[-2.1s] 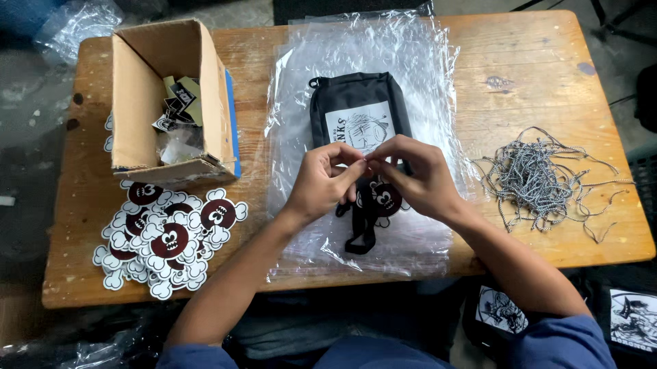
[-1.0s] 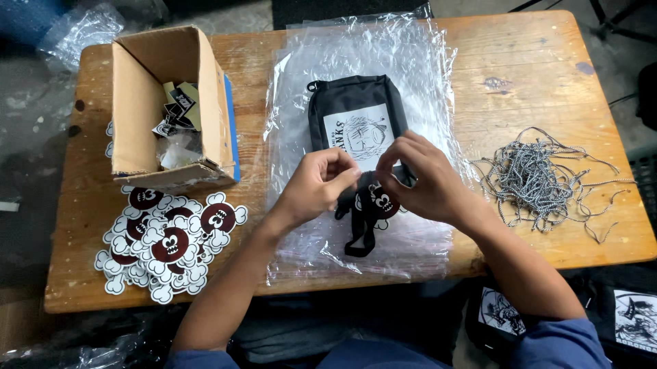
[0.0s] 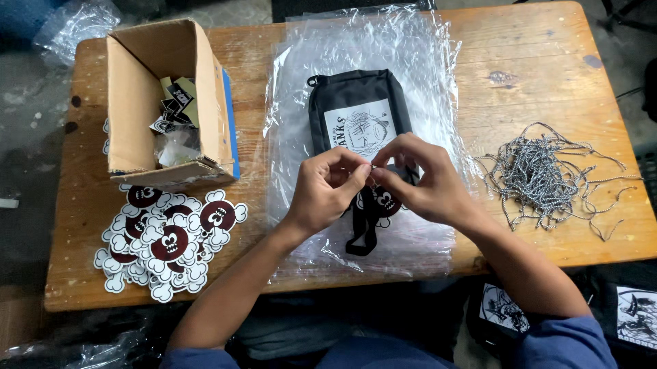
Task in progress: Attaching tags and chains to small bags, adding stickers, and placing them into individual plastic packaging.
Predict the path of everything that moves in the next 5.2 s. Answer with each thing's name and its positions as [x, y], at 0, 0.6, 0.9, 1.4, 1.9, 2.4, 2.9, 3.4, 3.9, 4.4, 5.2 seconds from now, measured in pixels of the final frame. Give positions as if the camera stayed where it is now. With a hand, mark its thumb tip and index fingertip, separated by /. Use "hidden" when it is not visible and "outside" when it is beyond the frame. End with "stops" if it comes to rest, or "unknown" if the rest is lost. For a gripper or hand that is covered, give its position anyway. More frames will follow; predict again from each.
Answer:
black pouch with Shanks print: [361, 128] [361, 128] [361, 128] [361, 128] [361, 128] [361, 128] [361, 139] [361, 137] [412, 147] [472, 212] [475, 262]
skull and crossbones tag: [385, 200] [385, 200] [385, 200] [385, 200] [385, 200] [385, 201] [381, 157] [365, 147] [409, 155] [466, 214] [467, 260]
thin metal ball chain: [371, 169] [369, 172] [370, 173] [370, 169] [370, 169] [370, 178] [358, 182] [358, 182] [411, 207] [489, 250] [495, 298]
clear plastic packaging bag: [363, 146] [363, 146] [363, 146] [363, 146] [363, 146] [363, 146] [363, 146] [363, 146] [363, 146] [363, 146] [368, 132]
left hand: [367, 166]/[371, 164] [365, 171]/[365, 173] [366, 170]/[366, 174] [365, 166]/[368, 170] [366, 165]/[366, 167] [357, 164]/[357, 166] [327, 153]/[321, 148] [339, 149]/[299, 128] [379, 156]/[353, 164] [331, 245]/[330, 217] [395, 174]/[386, 179]
right hand: [373, 175]/[374, 166] [379, 170]/[375, 177] [376, 169]/[376, 172] [374, 168]/[373, 168] [384, 166]/[380, 164] [382, 204]/[392, 178] [397, 130]/[400, 98] [383, 152]/[417, 113] [429, 194]/[442, 179] [502, 249]/[507, 233] [521, 294]/[526, 284]

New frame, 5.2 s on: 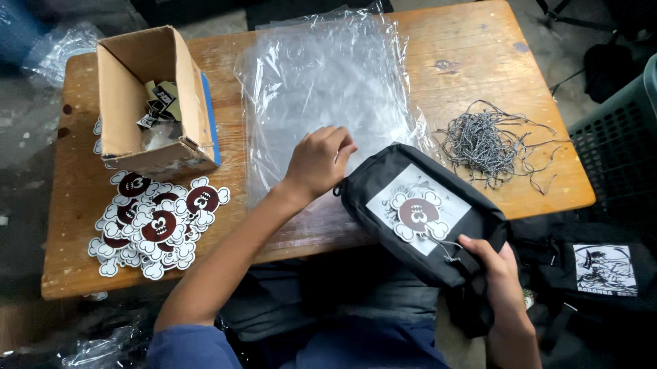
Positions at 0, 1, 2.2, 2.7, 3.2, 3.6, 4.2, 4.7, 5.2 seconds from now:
black pouch with Shanks print: [423, 213] [378, 150] [348, 106] [362, 105] stops
skull and crossbones tag: [419, 215] [370, 151] [341, 102] [353, 102] [357, 110] stops
thin metal ball chain: [451, 251] [380, 182] [355, 134] hidden hidden hidden hidden hidden hidden
clear plastic packaging bag: [331, 118] [330, 122] [332, 130] stops
left hand: [353, 148]/[345, 152] [359, 153]/[355, 155] [289, 205]/[281, 192] [287, 217]/[286, 209] [316, 223]/[289, 197] [340, 187]/[320, 140] [337, 193]/[315, 145] [336, 191]/[310, 145] [328, 190]/[303, 143]
right hand: [465, 238]/[471, 232] [401, 176]/[398, 168] [365, 150]/[373, 140] [367, 171]/[377, 159] [376, 261]/[372, 258] [336, 152]/[342, 92] [255, 64]/[257, 54] [252, 64]/[261, 63] [240, 62]/[241, 50]

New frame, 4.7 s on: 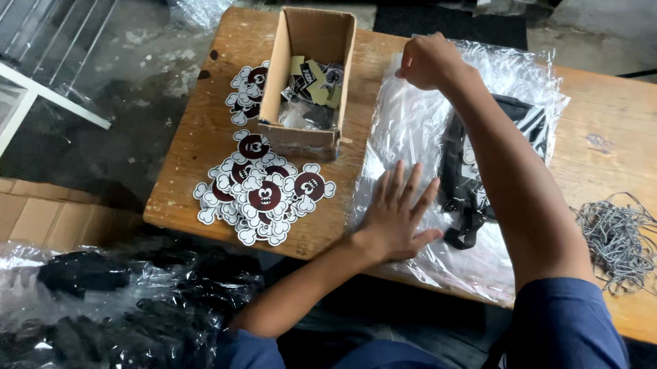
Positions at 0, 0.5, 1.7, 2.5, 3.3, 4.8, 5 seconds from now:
clear plastic packaging bag: [457, 169] [457, 169] [457, 169] [469, 166] [487, 168] [479, 159] [483, 139]
black rectangular sticker with white lettering: hidden hidden hidden [546, 308] [543, 176] [534, 159] [534, 159]
left hand: [442, 232]/[436, 177] [443, 231]/[436, 175] [437, 263]/[440, 240] [456, 246]/[454, 240] [504, 230]/[502, 226] [402, 227]/[397, 223] [411, 187]/[410, 183]
right hand: [397, 73]/[405, 75] [393, 69]/[398, 58] unknown

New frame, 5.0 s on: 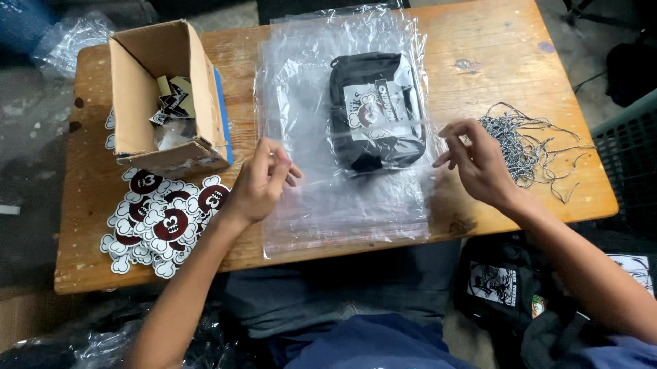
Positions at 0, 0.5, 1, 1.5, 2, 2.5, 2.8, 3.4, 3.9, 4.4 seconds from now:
black pouch with Shanks print: [377, 111] [377, 111] [377, 111] [387, 72] [269, 277] outside outside hidden hidden hidden
clear plastic packaging bag: [347, 97] [345, 97] [343, 95] [350, 67] [246, 288] outside outside hidden hidden hidden
black pouch with swordsman print: [493, 285] [493, 285] [493, 285] [493, 285] [493, 285] [493, 285] [493, 285] [493, 285] [505, 289] [528, 307]
left hand: [286, 165]/[285, 161] [280, 146]/[271, 131] [335, 173]/[352, 145] [294, 148]/[269, 121] [194, 336]/[164, 334] outside outside [344, 299]/[341, 308] [513, 297]/[509, 277] [550, 277]/[530, 246]
right hand: [449, 141]/[447, 138] [428, 131]/[426, 138] [433, 118]/[444, 105] [404, 98]/[412, 73] [309, 263]/[291, 236] outside/[183, 359] outside/[173, 358] [399, 262]/[399, 257] [525, 300]/[549, 304] [553, 325]/[563, 328]

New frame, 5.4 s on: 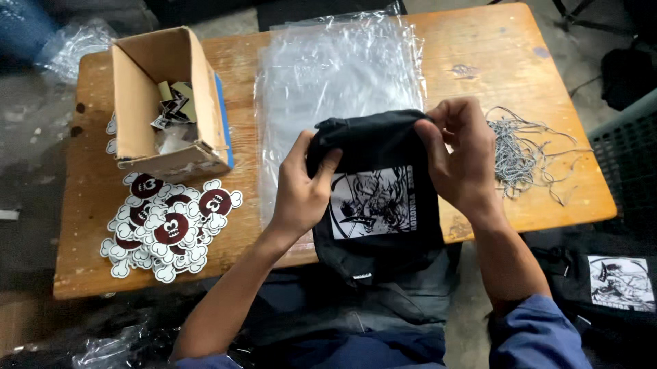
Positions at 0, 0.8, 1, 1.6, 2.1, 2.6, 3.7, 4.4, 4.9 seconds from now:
black pouch with swordsman print: [374, 197] [354, 135] stops
thin metal ball chain: hidden hidden hidden hidden hidden [547, 86] [490, 129] hidden hidden
left hand: [333, 146]/[330, 154] [312, 117]/[296, 104] [307, 122]/[301, 109] [409, 233]/[414, 230] [410, 265]/[415, 262] [398, 277]/[406, 274] [401, 277]/[408, 275] [400, 319]/[406, 317] [347, 317]/[351, 314]
right hand: [423, 119]/[435, 116] [377, 81]/[396, 82] [390, 94]/[407, 96] [508, 119]/[507, 119] [493, 129]/[500, 125] [577, 66]/[576, 72] [483, 127]/[483, 126] [343, 130]/[335, 139] [203, 235]/[205, 173]

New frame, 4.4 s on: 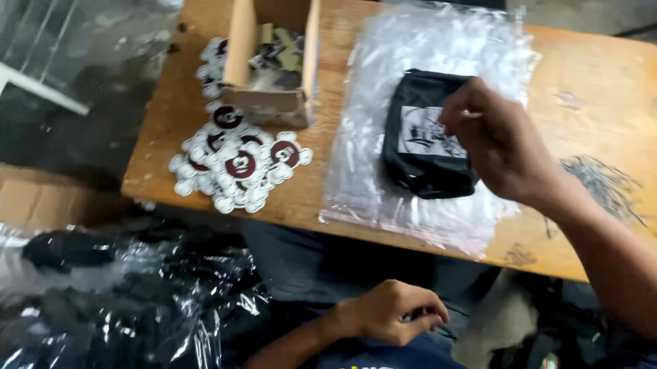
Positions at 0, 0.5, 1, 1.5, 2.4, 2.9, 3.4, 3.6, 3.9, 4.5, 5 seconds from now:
black pouch with swordsman print: [433, 133] [433, 133] [433, 133] [433, 133] [433, 133] [433, 133] [433, 133] [439, 133] [441, 130] [447, 115] [446, 118]
thin metal ball chain: hidden hidden hidden [532, 121] [457, 129] [454, 128] [484, 115] [526, 120] [519, 169] hidden hidden
skull and crossbones tag: [284, 154] [282, 154] [328, 144] [454, 86] [445, 129] [444, 130] [453, 127] [455, 139] [457, 154] [462, 188] [462, 188]
left hand: [439, 320]/[445, 320] [387, 300]/[392, 299] [332, 192]/[306, 173] [452, 90]/[440, 89] [452, 126]/[453, 126] [442, 126]/[443, 128] [436, 137]/[443, 133] [431, 174]/[444, 152] [427, 179]/[436, 175] [440, 144]/[447, 151] [434, 160]/[431, 151]
right hand: [464, 117]/[453, 123] [267, 179]/[285, 122] [346, 144]/[349, 151] [539, 84]/[547, 49] [463, 129]/[466, 124] [458, 130]/[453, 128] [510, 107]/[507, 101] [548, 105]/[548, 106] [522, 161]/[518, 166] [459, 173]/[464, 172] [449, 176]/[450, 172]

